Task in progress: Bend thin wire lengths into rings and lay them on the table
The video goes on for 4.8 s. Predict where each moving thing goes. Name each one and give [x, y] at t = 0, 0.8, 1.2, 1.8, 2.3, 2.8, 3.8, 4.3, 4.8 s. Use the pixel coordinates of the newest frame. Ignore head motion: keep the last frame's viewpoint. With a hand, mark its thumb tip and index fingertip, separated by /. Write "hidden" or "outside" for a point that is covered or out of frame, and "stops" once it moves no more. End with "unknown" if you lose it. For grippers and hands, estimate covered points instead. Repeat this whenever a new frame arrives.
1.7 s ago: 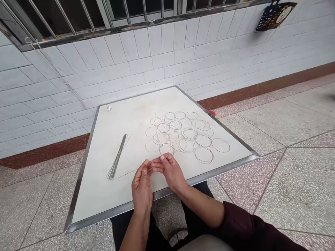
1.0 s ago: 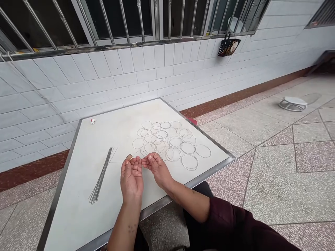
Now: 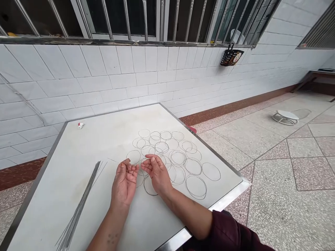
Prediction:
thin metal wire length: [133, 165] [136, 173] [140, 177] [142, 185] [143, 186] [144, 186] [148, 188] [149, 187] [151, 188]
left hand: [124, 162]/[127, 161] [132, 172]/[137, 176] [134, 174]/[140, 177] [134, 175]/[140, 182] [138, 176]/[141, 184] [137, 176]/[142, 182] [142, 177]/[144, 183] [144, 180]/[147, 184] [144, 181]/[146, 181]
right hand: [153, 157]/[148, 158] [147, 166]/[139, 159] [146, 173]/[138, 159] [149, 181]/[133, 170] [151, 183]/[133, 174] [153, 184]/[135, 174] [146, 176]/[140, 177] [147, 176]/[144, 180] [146, 176]/[143, 180]

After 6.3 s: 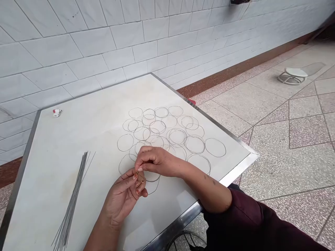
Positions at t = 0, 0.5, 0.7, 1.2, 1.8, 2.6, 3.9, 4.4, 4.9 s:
thin metal wire length: [147, 179] [136, 172] [136, 170] [136, 168] [136, 167] [138, 166] [130, 164] [130, 163] [127, 163]
left hand: [139, 176]/[141, 176] [129, 169]/[125, 173] [127, 170]/[124, 173] [128, 170]/[124, 175] [126, 167]/[127, 171] [130, 168]/[128, 172] [124, 167]/[126, 170] [121, 167]/[120, 173] [119, 167]/[117, 173]
right hand: [139, 169]/[137, 173] [140, 199]/[126, 151] [138, 195]/[127, 152] [138, 186]/[129, 154] [137, 186]/[129, 146] [138, 187]/[131, 149] [128, 173]/[131, 172] [127, 174]/[133, 173] [131, 169]/[134, 172]

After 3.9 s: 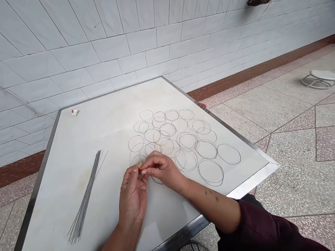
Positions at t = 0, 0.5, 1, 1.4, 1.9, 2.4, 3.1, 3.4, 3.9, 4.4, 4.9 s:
left hand: [137, 166]/[139, 169] [134, 166]/[133, 171] [132, 166]/[129, 171] [131, 165]/[128, 170] [130, 164]/[126, 168] [130, 164]/[127, 168] [131, 165]/[127, 168] [131, 164]/[127, 168] [130, 164]/[127, 168] [130, 163]/[129, 169] [136, 166]/[137, 172]
right hand: [141, 172]/[143, 171] [141, 173]/[146, 173] [143, 169]/[146, 171] [143, 170]/[145, 170] [143, 170]/[148, 171] [146, 172]/[148, 171] [146, 169]/[149, 172] [146, 170]/[148, 170] [147, 167]/[148, 170] [148, 166]/[146, 167] [152, 156]/[151, 161]

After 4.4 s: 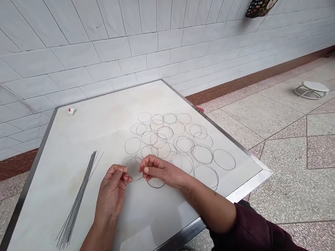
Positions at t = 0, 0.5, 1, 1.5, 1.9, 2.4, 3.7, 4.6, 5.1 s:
thin metal wire length: [132, 169] [139, 170] [143, 170] [149, 173] [154, 181] [154, 184] [152, 177] [153, 180] [154, 185]
left hand: [125, 166]/[124, 172] [131, 169]/[133, 175] [136, 170]/[137, 175] [140, 173]/[141, 178] [144, 176]/[146, 181] [146, 177]/[148, 180] [145, 176]/[136, 162] [144, 174]/[143, 164] [146, 179]/[145, 166]
right hand: [143, 169]/[142, 170] [148, 160]/[147, 164] [150, 160]/[144, 160] [146, 164]/[140, 166] [143, 174]/[141, 176] [146, 175]/[143, 177] [148, 169]/[146, 171] [147, 168]/[146, 175] [146, 173]/[144, 178]

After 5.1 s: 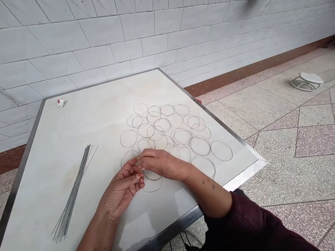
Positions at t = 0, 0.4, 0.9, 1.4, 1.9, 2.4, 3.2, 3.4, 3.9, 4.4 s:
thin metal wire length: [151, 178] [152, 179] [152, 180] [152, 178] [152, 178] [153, 180] [153, 176] [147, 171] [131, 162] [131, 162]
left hand: [142, 173]/[141, 159] [142, 174]/[141, 159] [143, 174]/[141, 158] [142, 173]/[141, 157] [140, 173]/[138, 160] [143, 176]/[141, 164] [143, 174]/[141, 158] [139, 171]/[133, 152] [125, 166]/[114, 150] [127, 166]/[118, 151]
right hand: [141, 167]/[140, 172] [141, 165]/[141, 171] [144, 169]/[141, 175] [144, 171]/[136, 176] [142, 169]/[138, 170] [145, 170]/[138, 177] [143, 167]/[140, 172] [144, 159]/[142, 162] [138, 168]/[136, 160] [133, 176]/[131, 168]

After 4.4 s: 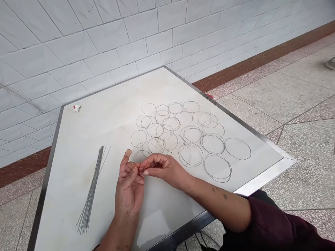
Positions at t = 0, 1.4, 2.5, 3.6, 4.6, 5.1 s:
thin metal wire length: [142, 161] [140, 159] [145, 156] [153, 152] [186, 177] [187, 174]
left hand: [138, 165]/[129, 151] [135, 163]/[125, 152] [135, 160]/[136, 154] [122, 161]/[125, 155] [120, 159]/[123, 155] [129, 210]/[129, 202]
right hand: [144, 175]/[142, 167] [145, 164]/[149, 164] [156, 150]/[154, 148] [161, 149]/[159, 149] [202, 183]/[199, 176] [188, 191]/[185, 190]

